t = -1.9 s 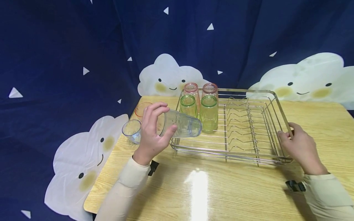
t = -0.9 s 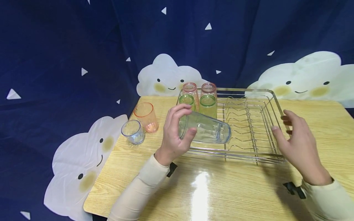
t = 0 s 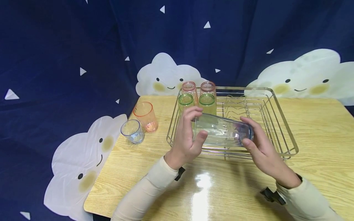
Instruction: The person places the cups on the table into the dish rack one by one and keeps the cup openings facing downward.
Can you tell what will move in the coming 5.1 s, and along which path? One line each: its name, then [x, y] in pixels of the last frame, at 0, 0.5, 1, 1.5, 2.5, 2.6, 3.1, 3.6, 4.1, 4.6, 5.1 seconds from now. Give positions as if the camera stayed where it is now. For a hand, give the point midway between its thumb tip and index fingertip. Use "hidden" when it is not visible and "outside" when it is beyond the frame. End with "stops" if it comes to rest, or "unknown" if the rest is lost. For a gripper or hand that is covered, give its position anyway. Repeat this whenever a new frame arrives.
tall blue glass: [223, 131] [223, 132] [220, 134] [224, 130] [231, 126] [232, 126] [233, 125] [223, 125] [210, 125] [197, 129] [190, 129]
left hand: [205, 122] [204, 123] [201, 124] [189, 119] [172, 118] [173, 118] [172, 118] [173, 120] stops
right hand: [242, 127] [244, 126] [238, 133] [241, 129] [251, 122] [251, 122] [250, 120] [233, 119] [216, 116] [196, 120] [188, 122]

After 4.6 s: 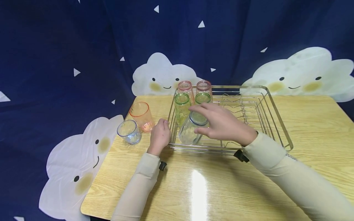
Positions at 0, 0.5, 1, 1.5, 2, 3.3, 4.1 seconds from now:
tall blue glass: [193, 128] [187, 128] stops
right hand: [192, 119] [185, 121] [181, 122] [181, 118] [180, 118] [206, 117] [242, 116]

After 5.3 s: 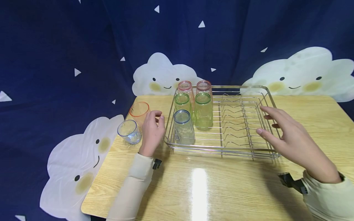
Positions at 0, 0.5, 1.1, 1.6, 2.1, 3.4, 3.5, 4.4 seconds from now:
tall orange glass: [139, 114] [139, 114] [139, 114] [139, 114] [139, 114] [147, 116] [147, 116] [149, 110]
left hand: [164, 114] [148, 101] [143, 101] [140, 100] [139, 100] [147, 107] [147, 107] [146, 103]
right hand: [260, 119] [260, 120] [273, 121] [278, 120] [281, 122] [278, 123] stops

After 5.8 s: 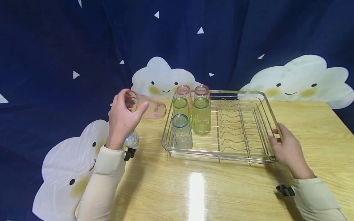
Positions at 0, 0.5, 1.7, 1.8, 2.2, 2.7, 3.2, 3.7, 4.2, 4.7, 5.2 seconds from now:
tall orange glass: [147, 106] [154, 109] [202, 129] [203, 130] [204, 131] [205, 131] [210, 133] [212, 135] [211, 135] [219, 132] [228, 128]
left hand: [140, 96] [143, 100] [191, 118] [192, 119] [192, 120] [189, 121] [191, 124] [192, 126] [192, 127] [177, 118] [166, 117]
right hand: [274, 128] [274, 127] [274, 127] [274, 127] [273, 127] [268, 122] [236, 131] [232, 130] [232, 130] [241, 127] [250, 123]

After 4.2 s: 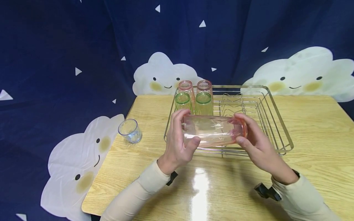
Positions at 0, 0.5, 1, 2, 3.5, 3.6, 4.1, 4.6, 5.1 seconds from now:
tall orange glass: [215, 130] [222, 127] [231, 123] [230, 118] [212, 127] [211, 127] [208, 129] [205, 128] [205, 127]
left hand: [195, 122] [180, 113] [169, 113] [171, 119] stops
right hand: [236, 125] [244, 121] [254, 117] [245, 111] [212, 117] [210, 117] [206, 120] [201, 120] [200, 119]

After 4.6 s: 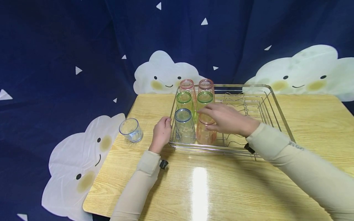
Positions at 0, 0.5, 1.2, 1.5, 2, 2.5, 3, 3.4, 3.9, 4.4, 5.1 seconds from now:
left hand: [172, 118] [172, 119] [172, 119] [172, 119] [171, 119] [171, 119] [171, 120] [165, 116] [152, 115] [137, 116] [140, 122]
right hand: [203, 120] [202, 119] [211, 115] [230, 111] [274, 114] [284, 118] [284, 120] [284, 122] [283, 121] stops

